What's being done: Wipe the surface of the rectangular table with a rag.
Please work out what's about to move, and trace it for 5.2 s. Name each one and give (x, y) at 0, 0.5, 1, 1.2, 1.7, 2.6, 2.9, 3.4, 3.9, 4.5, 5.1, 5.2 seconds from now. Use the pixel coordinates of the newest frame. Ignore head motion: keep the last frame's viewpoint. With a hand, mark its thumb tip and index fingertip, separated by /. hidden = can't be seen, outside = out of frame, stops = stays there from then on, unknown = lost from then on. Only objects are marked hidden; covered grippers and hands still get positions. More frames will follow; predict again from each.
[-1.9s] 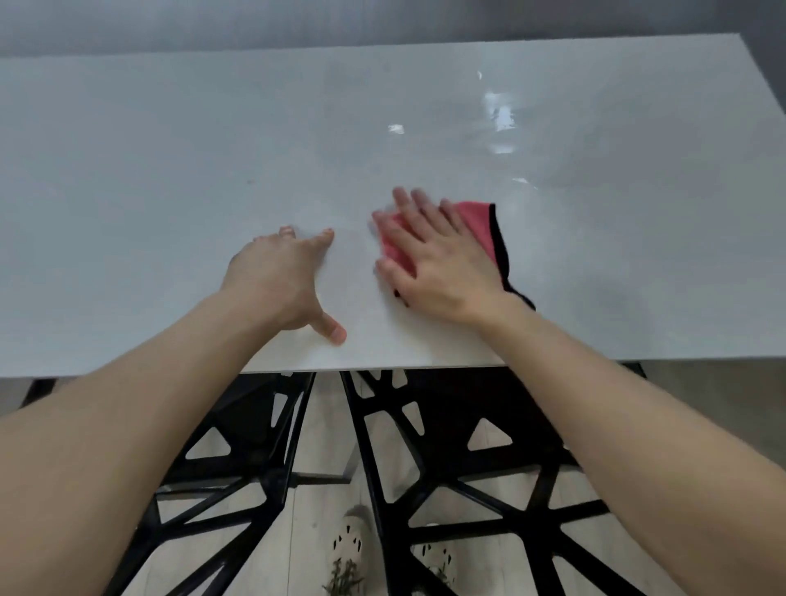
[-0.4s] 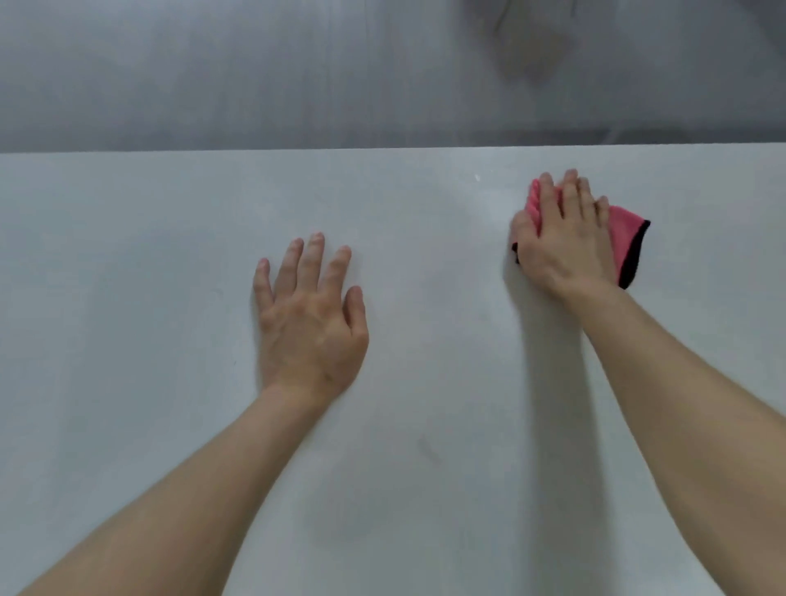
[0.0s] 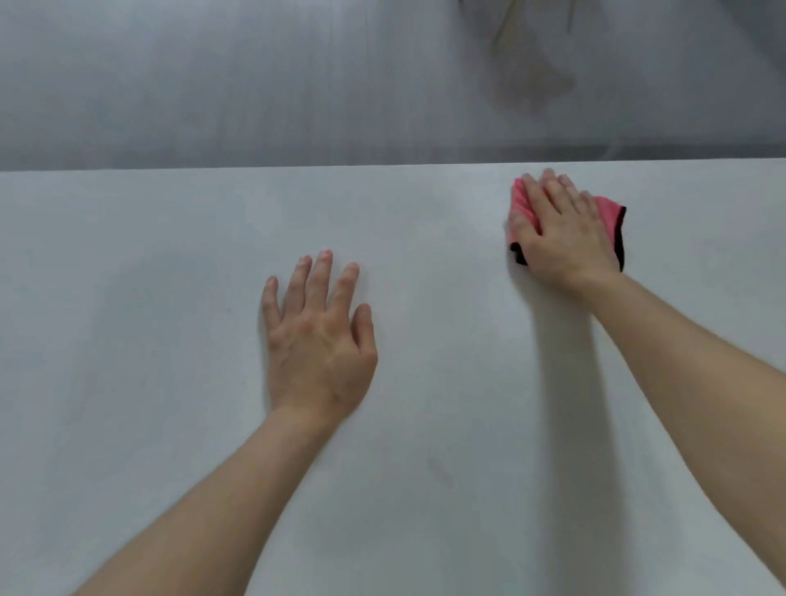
pink rag with black trim: (566, 226) (590, 208) (659, 198) (513, 203) (545, 217) (625, 372) (675, 307) (639, 408) (660, 548) outside outside outside
left hand: (360, 301)/(346, 262) (361, 303)/(347, 263) (408, 300)/(387, 274) (511, 329)/(495, 292) (511, 333)/(496, 295) (517, 332)/(498, 293) (514, 332)/(496, 295) (517, 331)/(500, 296) (545, 463)/(548, 435) (709, 553)/(684, 475) (740, 557)/(684, 470) (731, 551)/(672, 460)
right hand: (513, 213)/(525, 176) (546, 192)/(565, 160) (618, 175)/(622, 150) (468, 200)/(464, 164) (500, 220)/(488, 182) (570, 384)/(558, 324) (625, 290)/(631, 244) (586, 401)/(583, 341) (598, 559)/(580, 471) outside/(769, 468) outside outside

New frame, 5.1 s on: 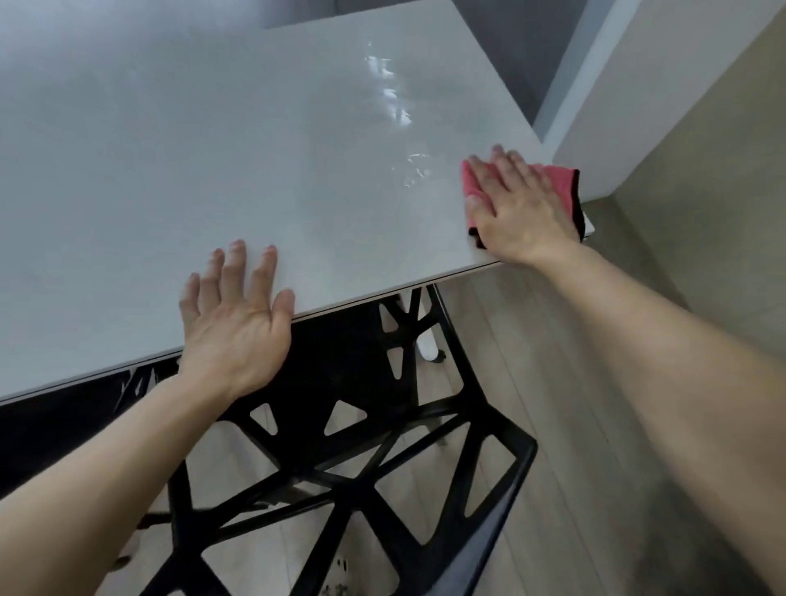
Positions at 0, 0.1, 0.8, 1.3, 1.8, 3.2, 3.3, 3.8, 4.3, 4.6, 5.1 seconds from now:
pink rag with black trim: (522, 205) (499, 215) (378, 258) (390, 261) (482, 211) (350, 200) (351, 232) (422, 193) (408, 130) (391, 119) (370, 178)
left hand: (281, 289)/(265, 247) (283, 290)/(266, 246) (286, 290)/(265, 247) (285, 292)/(263, 248) (288, 293)/(268, 247) (283, 290)/(263, 243) (281, 286)/(259, 243) (386, 226)/(272, 159) (382, 237)/(291, 151) (383, 236)/(294, 149) (361, 242)/(286, 179)
right hand: (472, 191)/(476, 149) (440, 191)/(457, 151) (324, 268)/(316, 222) (342, 289)/(321, 244) (421, 209)/(444, 166) (322, 222)/(302, 182) (337, 271)/(298, 239) (419, 226)/(373, 206) (398, 156)/(360, 138) (365, 133)/(349, 102) (338, 194)/(328, 154)

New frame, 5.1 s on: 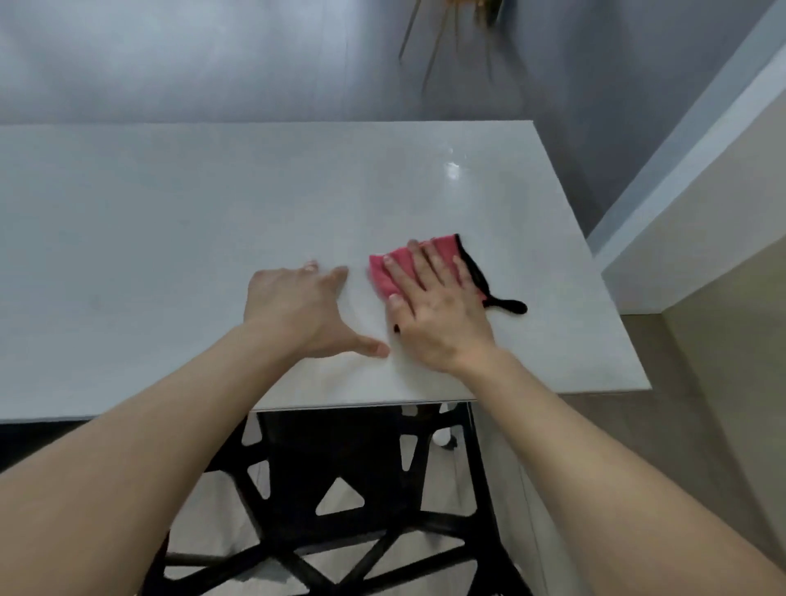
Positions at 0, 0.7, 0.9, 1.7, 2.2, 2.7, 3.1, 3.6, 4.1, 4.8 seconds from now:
pink rag with black trim: (429, 278) (491, 227) (390, 202) (481, 146) (420, 137) (393, 140) (455, 139) (281, 176) (142, 162) (231, 157)
left hand: (408, 347)/(350, 262) (335, 347)/(320, 242) (330, 285)/(309, 236) (367, 235)/(358, 153) (367, 233)/(354, 150) (365, 209)/(351, 159) (193, 213)/(159, 195) (107, 253)/(93, 193) (107, 265)/(93, 183) (107, 260)/(91, 182)
right hand: (395, 288)/(394, 246) (453, 224)/(469, 196) (357, 207)/(364, 177) (450, 140)/(465, 119) (394, 141)/(398, 117) (365, 136)/(371, 116) (426, 134)/(442, 120) (247, 184)/(262, 158) (103, 167)/(117, 144) (199, 158)/(213, 135)

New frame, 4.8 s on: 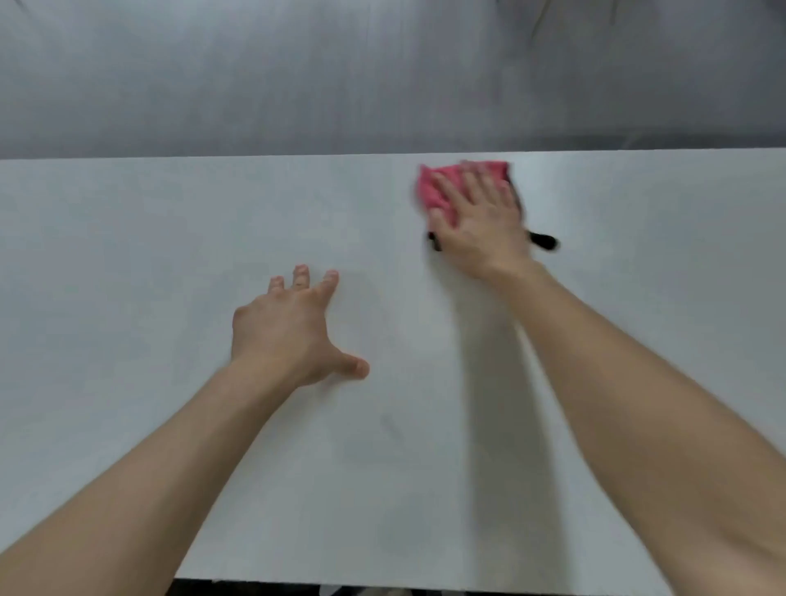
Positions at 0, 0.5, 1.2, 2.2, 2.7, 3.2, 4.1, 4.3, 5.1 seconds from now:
pink rag with black trim: (470, 203) (325, 300) (364, 434) (782, 461) (668, 181) outside (754, 174) outside outside
left hand: (379, 360)/(336, 251) (310, 456)/(296, 423) (243, 545)/(244, 513) (670, 479)/(633, 427) (701, 458)/(661, 351) (673, 457)/(657, 382) outside/(785, 290) outside/(780, 300) outside
right hand: (437, 208)/(442, 171) (282, 330)/(284, 284) (320, 479)/(326, 408) (720, 473)/(729, 404) (637, 188)/(639, 154) outside (726, 182)/(720, 147) outside outside

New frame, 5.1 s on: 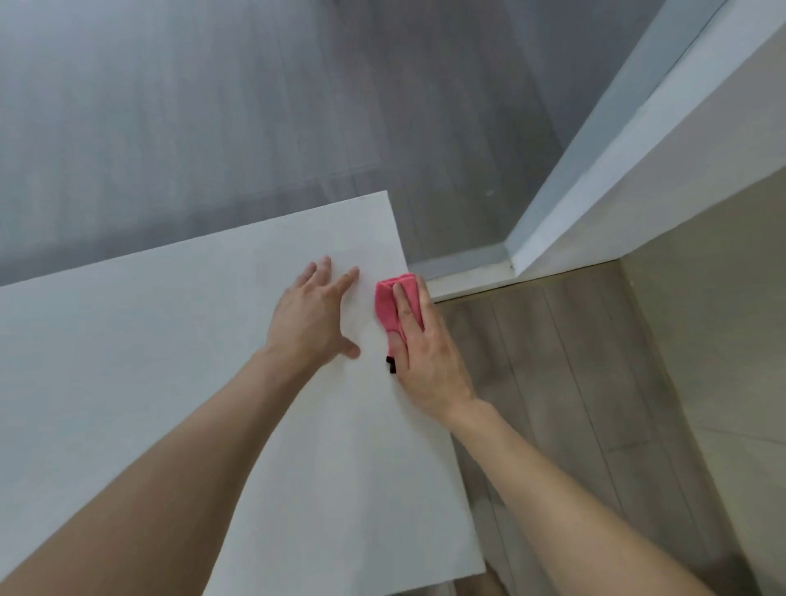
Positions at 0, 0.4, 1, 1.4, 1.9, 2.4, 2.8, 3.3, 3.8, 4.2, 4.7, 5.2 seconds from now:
pink rag with black trim: (402, 312) (387, 263) (407, 322) (402, 304) (386, 249) (424, 396) (446, 488) (396, 303) (398, 303) (441, 472) (439, 455) outside
left hand: (368, 353)/(356, 254) (364, 352)/(356, 252) (363, 350)/(357, 252) (363, 353)/(357, 255) (366, 353)/(361, 257) (413, 533)/(393, 411) (410, 543)/(392, 410) (410, 540)/(398, 409) (409, 539)/(397, 409) (407, 538)/(390, 407) (403, 540)/(386, 417) outside
right hand: (389, 326)/(397, 282) (383, 274)/(387, 231) (400, 329)/(401, 285) (398, 314)/(400, 268) (381, 258)/(382, 216) (410, 404)/(417, 355) (433, 499)/(439, 447) (391, 318)/(393, 274) (392, 315)/(395, 271) (432, 488)/(436, 435) (433, 468)/(437, 420) outside

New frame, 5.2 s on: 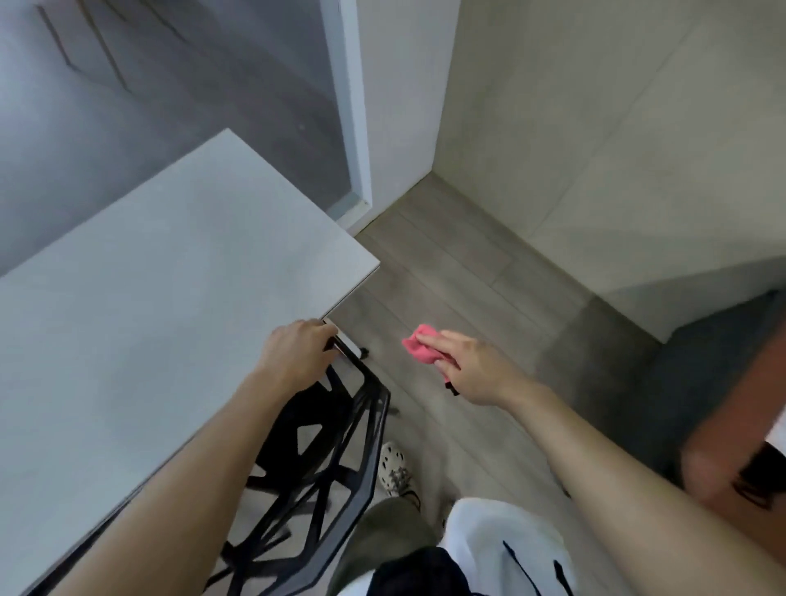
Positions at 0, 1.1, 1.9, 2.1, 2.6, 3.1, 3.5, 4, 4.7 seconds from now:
pink rag with black trim: (431, 351) (315, 401) (356, 279) (327, 304) (307, 323) (311, 318) (353, 281) (302, 328) (254, 368)
left hand: (335, 348)/(334, 336) (233, 417)/(271, 360) (247, 373)/(304, 294) (249, 373)/(305, 295) (249, 375)/(307, 294) (249, 375)/(305, 293) (246, 365)/(267, 305) (167, 414)/(186, 387) (163, 413)/(180, 388)
right hand: (439, 360)/(417, 335) (317, 418)/(310, 379) (346, 282)/(370, 268) (315, 308)/(338, 289) (297, 325)/(317, 303) (296, 320)/(322, 300) (339, 283)/(362, 265) (290, 330)/(311, 306) (240, 368)/(267, 348)

